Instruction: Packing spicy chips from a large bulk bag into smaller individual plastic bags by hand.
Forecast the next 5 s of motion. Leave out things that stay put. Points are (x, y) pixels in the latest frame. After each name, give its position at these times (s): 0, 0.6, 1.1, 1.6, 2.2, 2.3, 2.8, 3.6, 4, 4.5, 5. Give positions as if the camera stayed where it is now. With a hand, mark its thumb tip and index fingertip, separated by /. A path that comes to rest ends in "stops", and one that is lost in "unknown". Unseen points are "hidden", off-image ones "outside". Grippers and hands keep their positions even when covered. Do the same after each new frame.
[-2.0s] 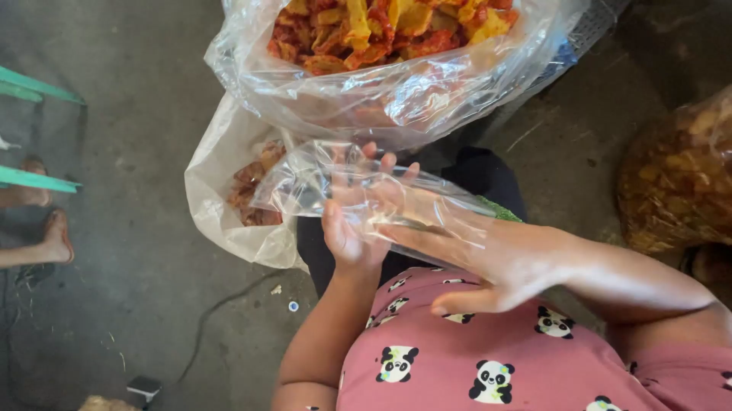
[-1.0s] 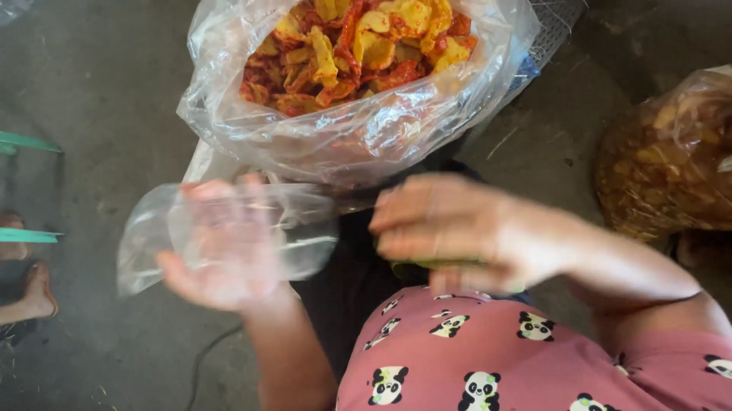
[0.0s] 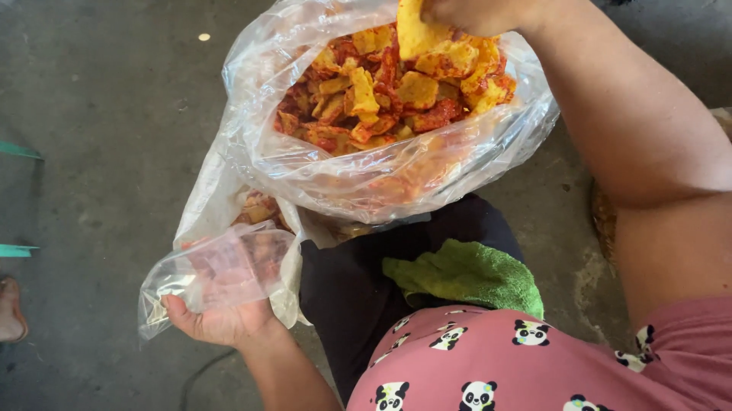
small clear plastic bag: (217, 274) (232, 275) (235, 277) (240, 276) (242, 279) (242, 279) (245, 280) (249, 278) (248, 278) (246, 282) (252, 279)
handful of spicy chips: (421, 29) (417, 105) (411, 103) (409, 90) (437, 98) (445, 85) (468, 62) (418, 108) (416, 125) (421, 91) (456, 47)
left hand: (169, 297)/(183, 252) (187, 290)/(201, 252) (190, 295)/(208, 256) (195, 294)/(211, 256) (199, 297)/(215, 258) (198, 296)/(215, 260) (201, 298)/(219, 263) (206, 295)/(219, 261) (206, 295)/(222, 255) (205, 297)/(218, 263) (210, 295)/(224, 260)
right hand: (421, 18)/(424, 12) (429, 88)/(415, 95) (423, 95)/(410, 92) (418, 100)/(407, 97) (450, 94)/(447, 92) (465, 83)/(450, 81) (473, 44)/(452, 44) (422, 93)/(411, 86) (425, 114)/(413, 112) (444, 79)/(418, 90) (461, 54)/(452, 30)

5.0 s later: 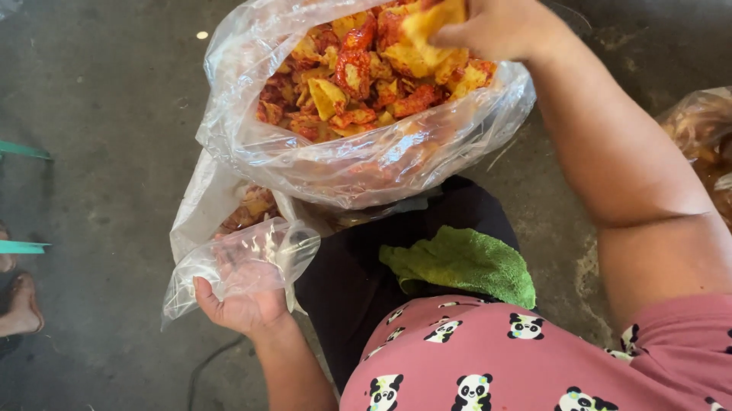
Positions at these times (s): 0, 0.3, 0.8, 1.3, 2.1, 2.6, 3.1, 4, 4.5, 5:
handful of spicy chips: (432, 31) (402, 70) (419, 38) (386, 79) (393, 107) (382, 96) (460, 12) (367, 90) (390, 91) (409, 68)
left hand: (198, 278)/(213, 246) (199, 279)/(214, 249) (195, 281)/(212, 247) (198, 279)/(213, 247) (209, 277)/(222, 249) (206, 278)/(218, 252) (208, 275)/(222, 244) (195, 287)/(208, 263) (204, 285)/(215, 257) (205, 280)/(219, 250)
right hand: (437, 37)/(428, 13) (416, 75)/(400, 58) (419, 60)/(401, 48) (389, 77)/(395, 75) (401, 116)/(375, 89) (414, 97)/(369, 63) (452, 16)/outside (389, 76)/(330, 60) (418, 97)/(357, 54) unknown

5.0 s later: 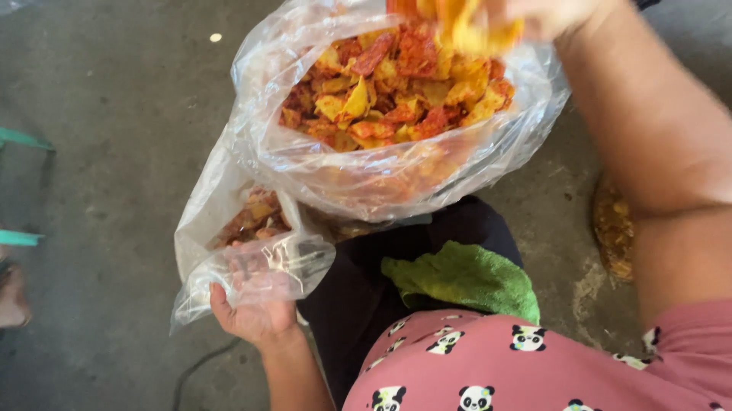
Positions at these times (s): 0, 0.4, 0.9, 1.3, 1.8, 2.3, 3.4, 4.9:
small clear plastic bag: (252, 274) (244, 279) (246, 283) (251, 280) (250, 278) (249, 277) (247, 281) (265, 254)
handful of spicy chips: (436, 88) (465, 64) (412, 103) (411, 106) (407, 122) (430, 64) (423, 48) (401, 236)
left hand: (214, 285)/(230, 256) (205, 288)/(222, 254) (208, 291)/(221, 255) (213, 289)/(226, 256) (213, 286)/(226, 252) (211, 284)/(224, 248) (208, 290)/(220, 256) (211, 275)/(220, 209)

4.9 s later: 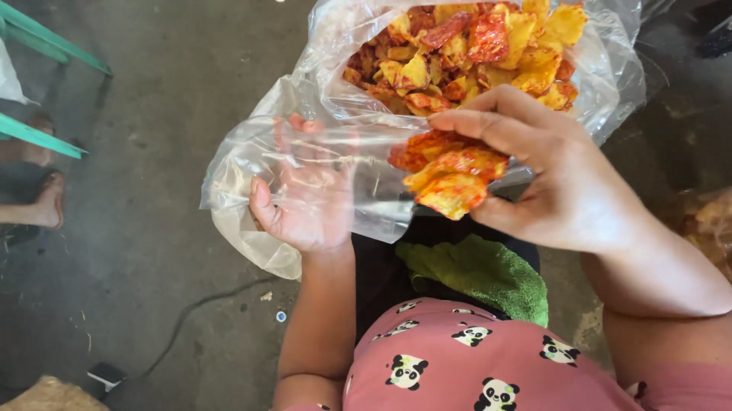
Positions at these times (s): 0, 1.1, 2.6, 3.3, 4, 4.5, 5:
small clear plastic bag: (309, 177) (377, 176) (446, 154) (510, 147) (527, 172) (575, 227) (583, 252)
handful of spicy chips: (448, 171) (470, 202) (524, 170) (538, 203) (553, 186) (587, 238) (578, 245)
left hand: (258, 181)/(279, 124) (344, 213)/(361, 125) (534, 206)/(505, 145) (508, 210)/(498, 132) (540, 212)/(517, 157) (376, 180)/(465, 133) (560, 293)/(582, 241)
right hand: (457, 190)/(436, 119) (474, 231)/(515, 178) (523, 208)/(547, 154) (537, 235)/(555, 179) (538, 200)/(579, 173) (595, 272)/(579, 213) (575, 255)/(572, 222)

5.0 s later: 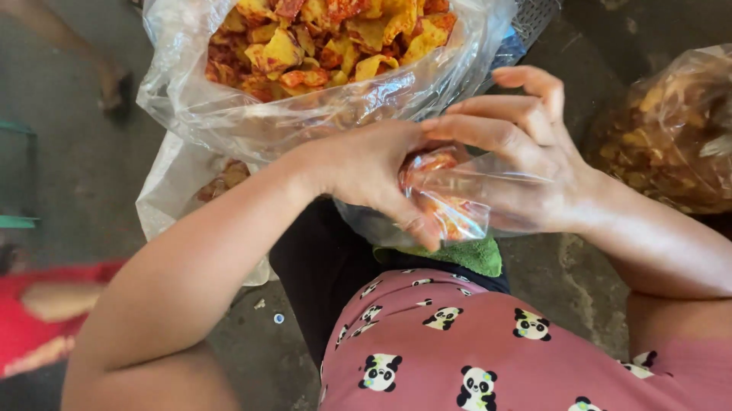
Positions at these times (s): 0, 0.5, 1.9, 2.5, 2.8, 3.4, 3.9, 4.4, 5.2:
small clear plastic bag: (446, 200) (468, 191) (470, 129) (465, 135) (480, 154) (481, 174) (475, 193) (476, 200) (472, 195)
handful of spicy chips: (440, 194) (437, 200) (391, 120) (415, 129) (421, 144) (427, 157) (428, 178) (428, 189) (429, 189)
left hand: (435, 248)/(459, 185) (448, 235)/(473, 173) (339, 120)/(361, 54) (395, 136)/(415, 61) (364, 162)/(430, 80) (415, 135)/(421, 98) (386, 141)/(405, 138) (383, 150)/(408, 99) (377, 148)/(386, 116)
right hand: (431, 208)/(419, 175) (458, 203)/(444, 133) (555, 139)/(570, 104) (486, 169)/(474, 121) (481, 171)/(468, 139) (454, 193)/(455, 133) (445, 217)/(447, 147) (443, 225)/(435, 168) (444, 207)/(445, 148)

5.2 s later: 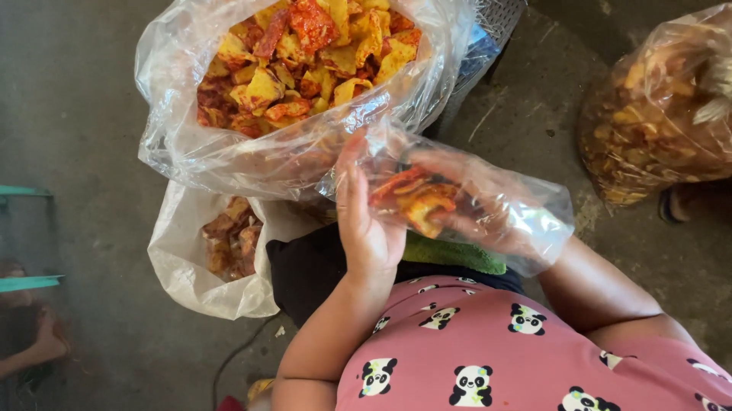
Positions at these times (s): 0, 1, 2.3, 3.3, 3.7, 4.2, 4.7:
small clear plastic bag: (455, 200) (446, 162) (432, 178) (386, 179) (216, 228) (238, 224) (247, 218)
handful of spicy chips: (414, 200) (436, 142) (390, 144) (317, 161) (149, 224) (165, 214) (173, 206)
red chili-coated chip: (311, 24) (311, 24) (311, 24) (311, 24) (311, 24) (313, 40) (302, 53)
left hand: (359, 169)/(364, 138) (400, 179)/(413, 147) (381, 176)/(386, 138) (298, 185)/(312, 150) (104, 266)/(125, 216) (120, 251)/(146, 193) (130, 246)/(154, 183)
right hand: (431, 215)/(422, 160) (436, 180)/(469, 136) (416, 208)/(405, 192) (425, 233)/(379, 228) (392, 57)/(365, 58) (331, 33)/(316, 26) (318, 47)/(292, 36)

